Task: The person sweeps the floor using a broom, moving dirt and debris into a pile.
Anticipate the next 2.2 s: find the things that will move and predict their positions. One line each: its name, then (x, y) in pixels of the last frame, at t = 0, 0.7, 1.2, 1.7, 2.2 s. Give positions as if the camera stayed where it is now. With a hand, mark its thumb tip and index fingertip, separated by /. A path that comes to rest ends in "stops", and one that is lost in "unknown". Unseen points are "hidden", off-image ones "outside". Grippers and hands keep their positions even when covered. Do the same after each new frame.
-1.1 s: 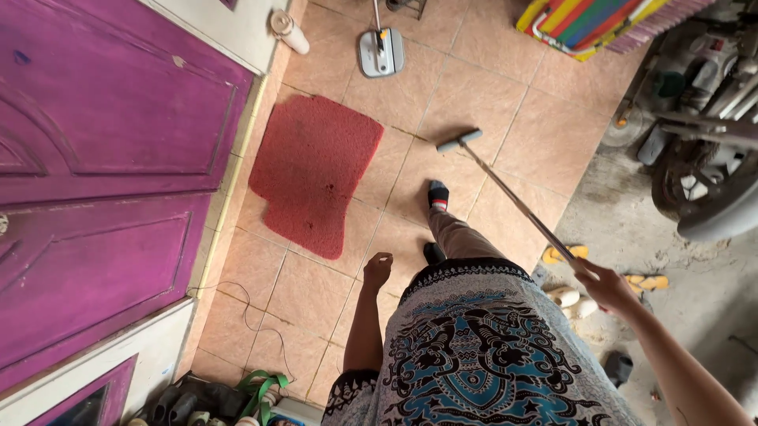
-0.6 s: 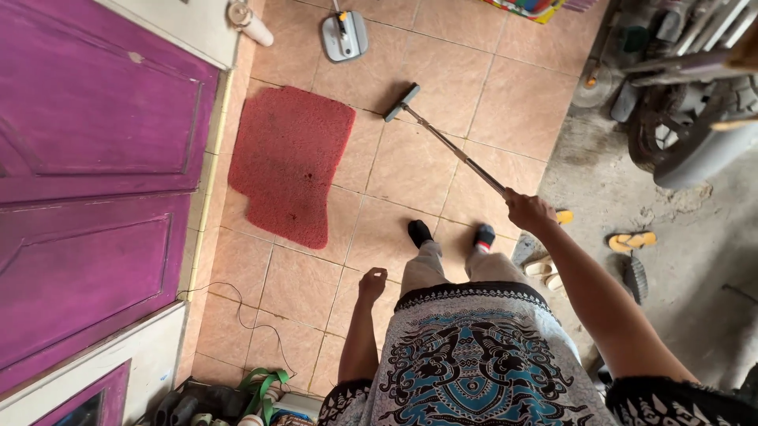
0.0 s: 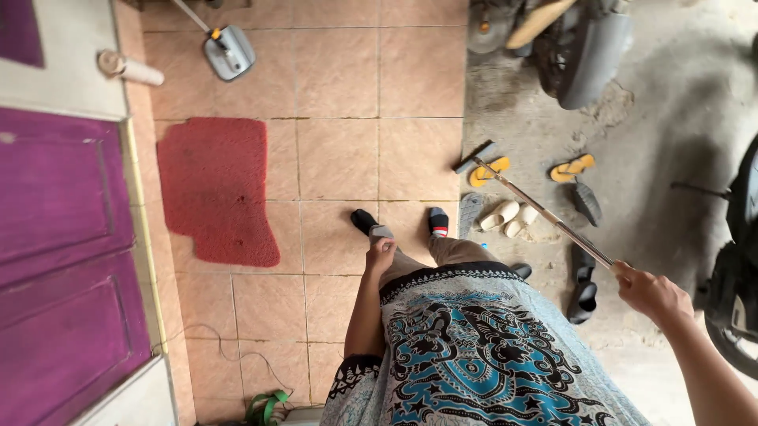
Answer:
long metal-handled broom with grey head: (546, 214) (479, 177) (314, 166) (171, 144) (9, 51)
left hand: (398, 241)/(395, 238) (361, 241)/(361, 241) (285, 209)/(280, 197) (214, 128)/(215, 105) (9, 8)/outside
right hand: (622, 278)/(617, 265) (553, 242)/(548, 219) (384, 184)/(383, 167) (192, 120)/(185, 105) outside

